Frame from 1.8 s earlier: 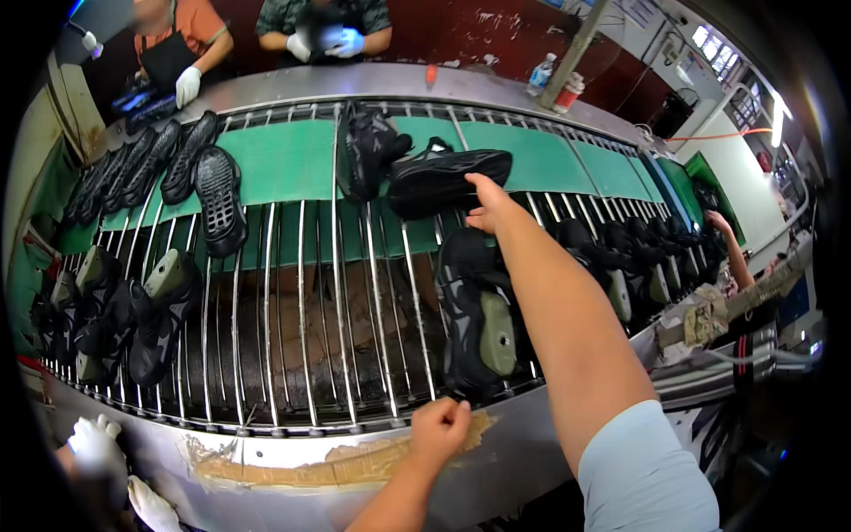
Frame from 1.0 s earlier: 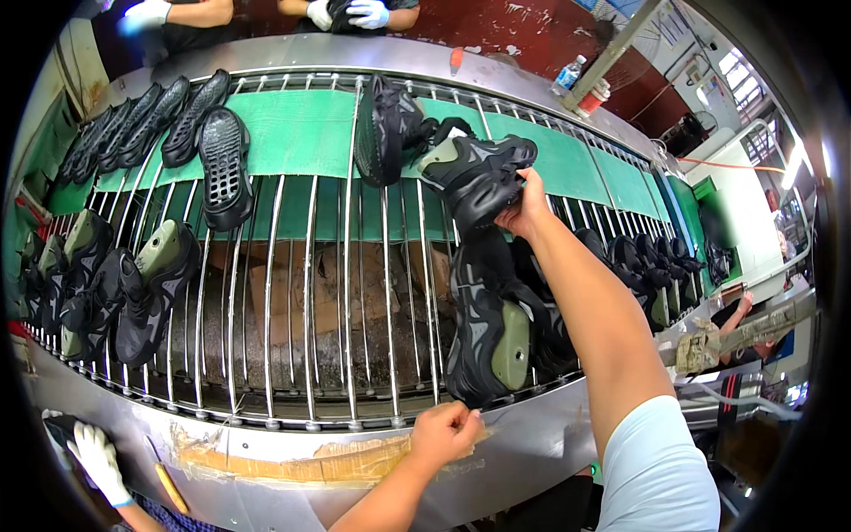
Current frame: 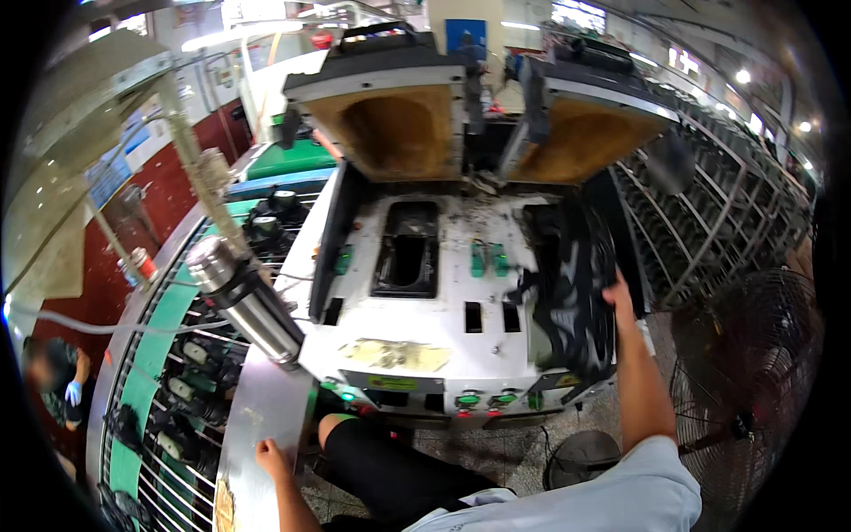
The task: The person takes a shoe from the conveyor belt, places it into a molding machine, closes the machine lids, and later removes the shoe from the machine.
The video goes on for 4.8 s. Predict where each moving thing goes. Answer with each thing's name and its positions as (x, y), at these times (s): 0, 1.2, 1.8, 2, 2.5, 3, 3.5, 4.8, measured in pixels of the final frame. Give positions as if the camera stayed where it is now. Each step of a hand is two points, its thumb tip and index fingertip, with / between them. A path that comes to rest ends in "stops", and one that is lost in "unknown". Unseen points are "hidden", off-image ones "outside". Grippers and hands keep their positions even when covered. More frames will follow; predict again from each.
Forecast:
black sneaker on green last: (574, 293) (566, 237) (568, 229) (566, 235) (573, 238) (568, 239) hidden hidden
left hand: (267, 440)/(273, 447) (350, 421)/(353, 422) (444, 434)/(443, 435) (436, 429)/(437, 429) (441, 431)/(439, 430) (515, 402)/(514, 401) (307, 450)/(305, 446) (204, 458)/(181, 440)
right hand: (605, 292)/(604, 253) (600, 317)/(604, 307) (567, 264)/(589, 226) (560, 263)/(568, 225) (575, 277)/(586, 248) (641, 365)/(633, 374) (477, 434)/(481, 437) (362, 451)/(363, 451)

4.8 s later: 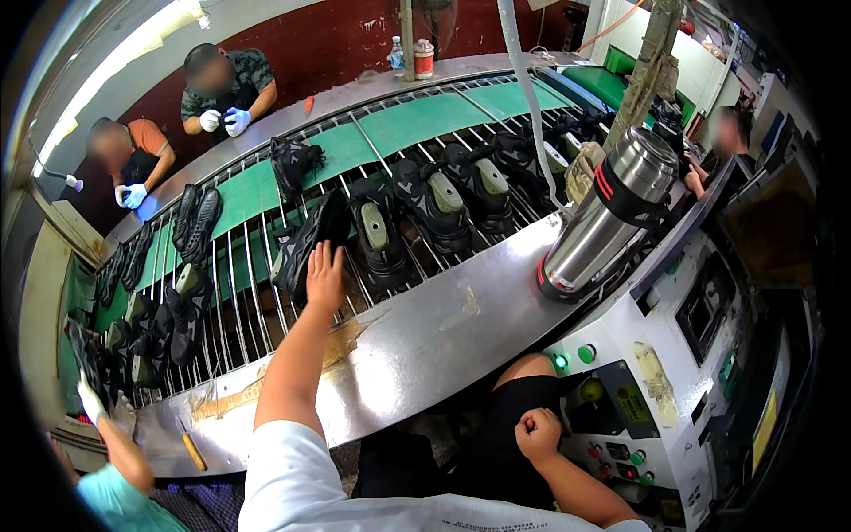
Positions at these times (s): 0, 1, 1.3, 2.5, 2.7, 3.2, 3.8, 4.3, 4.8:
black sneaker on green last: (310, 246) (266, 386) (427, 399) (715, 301) (718, 303) (730, 300) hidden hidden hidden
left hand: (343, 280)/(338, 246) (227, 399)/(246, 372) (400, 409)/(427, 394) (411, 402)/(420, 404) (414, 401)/(421, 404) (530, 383)/(524, 365) (486, 365)/(491, 359) (320, 194)/(290, 197) (305, 183)/(290, 183)
right hand: (523, 423)/(526, 425) (520, 431)/(524, 433) (529, 428)/(540, 393) (723, 276)/(737, 277) (721, 278)/(739, 279) (689, 373)/(705, 358) (561, 436)/(560, 434) (528, 398)/(527, 397) (528, 392)/(527, 389)

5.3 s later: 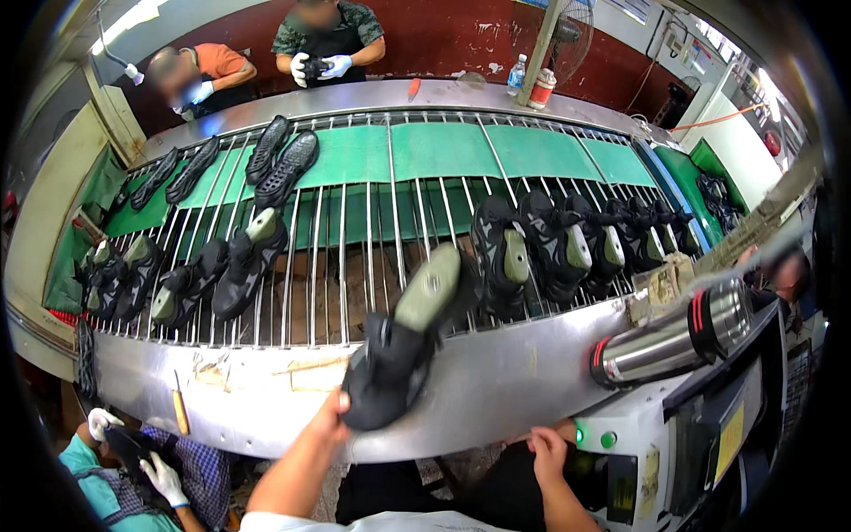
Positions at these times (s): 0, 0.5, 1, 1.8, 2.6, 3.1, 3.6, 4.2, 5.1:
black sneaker on green last: hidden hidden hidden hidden hidden (579, 471) (442, 265) (491, 282) (491, 282)
black sneaker on green last: (406, 339) (533, 511) (530, 457) (514, 404) (530, 435) (514, 423) (499, 411) outside hidden
left hand: (348, 400)/(368, 376) (412, 467)/(440, 464) (510, 338)/(513, 347) (503, 382)/(519, 342) (534, 426)/(544, 401) (498, 455)/(527, 391) (446, 245)/(427, 216) (461, 368)/(460, 369) (450, 371)/(448, 369)
right hand: (533, 438)/(532, 433) (608, 485)/(583, 463) (572, 471)/(564, 462) unknown

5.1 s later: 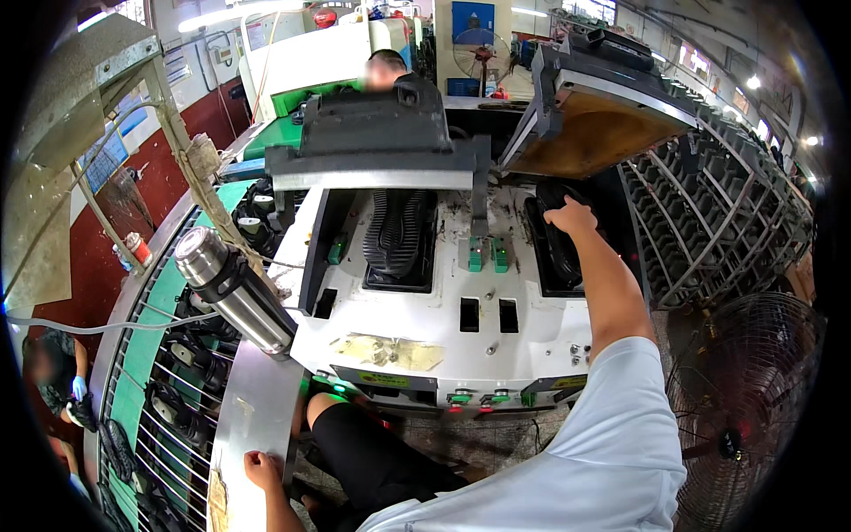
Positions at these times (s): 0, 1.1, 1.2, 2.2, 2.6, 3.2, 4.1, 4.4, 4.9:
black sneaker on green last: (396, 231) (396, 231) (396, 231) (432, 230) (217, 443) outside (160, 448) (162, 439) (170, 435)
black sneaker on green last: hidden hidden hidden (157, 439) (157, 439) (167, 429) (343, 390) (419, 264) (414, 226)
left hand: (258, 456)/(257, 456) (426, 418)/(432, 418) (355, 430)/(362, 430) (276, 476)/(273, 472) (235, 501)/(228, 471) outside (188, 456)/(170, 466) (186, 442)/(172, 457) (241, 491)/(243, 489)
right hand: (552, 221)/(570, 197) (512, 430)/(513, 427) (454, 432)/(456, 426) (424, 257)/(468, 227) (255, 461)/(234, 433) (175, 438)/(192, 405) (393, 386)/(381, 351) (452, 254)/(465, 215) (404, 204)/(438, 185)

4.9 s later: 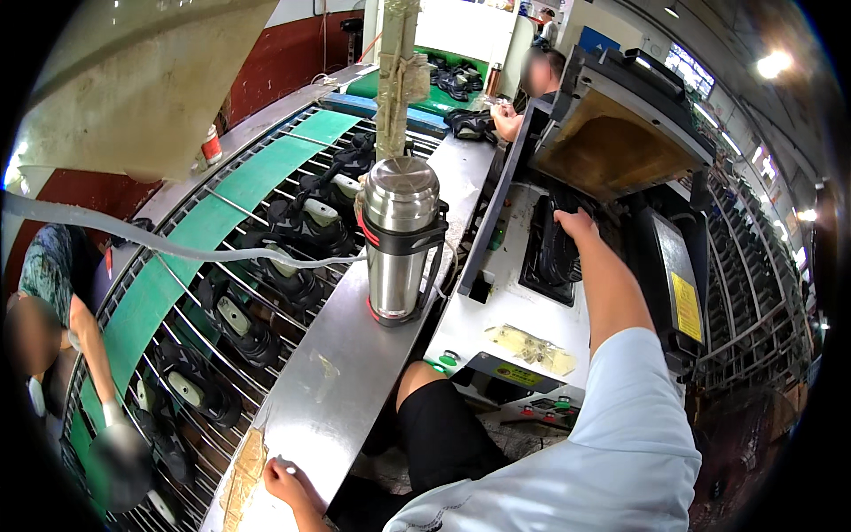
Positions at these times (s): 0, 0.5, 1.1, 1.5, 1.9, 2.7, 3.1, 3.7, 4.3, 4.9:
black sneaker on green last: (670, 303) (670, 303) (670, 303) (670, 303) (670, 303) (670, 303) (670, 303) (670, 303) (654, 302) (671, 279)
left hand: (273, 463)/(274, 459) (276, 453)/(275, 450) (409, 364)/(418, 358) (315, 419)/(325, 426) (327, 420)/(329, 425) (324, 421)/(329, 428) (328, 421)/(334, 430) (328, 422)/(329, 428) stops
right hand: (558, 217)/(582, 210) (541, 256)/(571, 235) (601, 378)/(604, 371) (596, 372)/(598, 366) (597, 372)/(600, 364) (598, 374)/(600, 366) (597, 375)/(600, 367) (599, 375)/(601, 367) (652, 278)/(674, 266) (665, 282)/(690, 276)

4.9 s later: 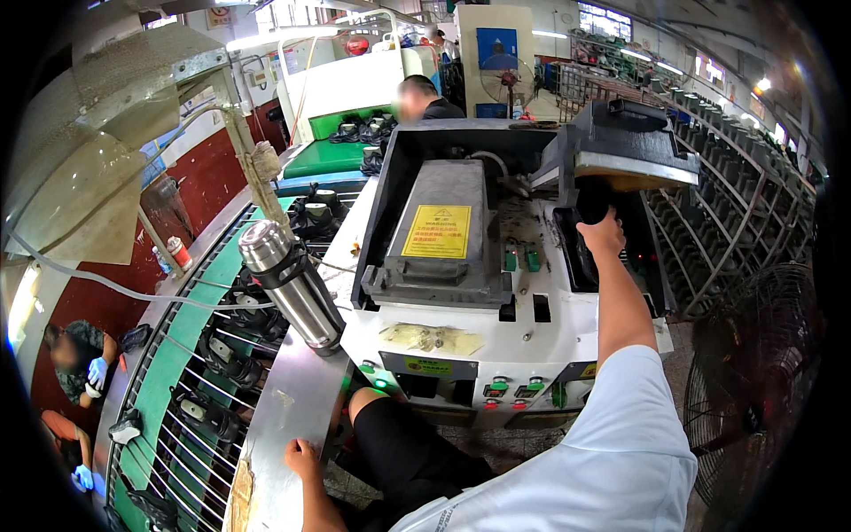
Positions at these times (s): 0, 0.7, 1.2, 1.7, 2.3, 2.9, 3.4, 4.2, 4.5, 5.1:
black sneaker on green last: (594, 219) (507, 334) (212, 479) (200, 465) (198, 454) stops
black sneaker on green last: (156, 511) (156, 511) (156, 511) (156, 511) (155, 505) outside (410, 370) (597, 236) stops
left hand: (301, 439)/(305, 445) (375, 434)/(385, 392) (208, 494)/(200, 481) (181, 470)/(182, 467) (174, 498)/(160, 494) outside (390, 450)/(396, 435) (296, 463)/(296, 464) (297, 463)/(298, 463) (529, 408)/(529, 408)
right hand: (582, 226)/(613, 206) (539, 348)/(512, 323) (359, 477)/(346, 463) (384, 464)/(381, 461) (370, 464)/(370, 462) (375, 477)/(371, 474) (450, 372)/(402, 346) (589, 216)/(603, 199) (578, 226)/(595, 208) (654, 370)/(649, 380)

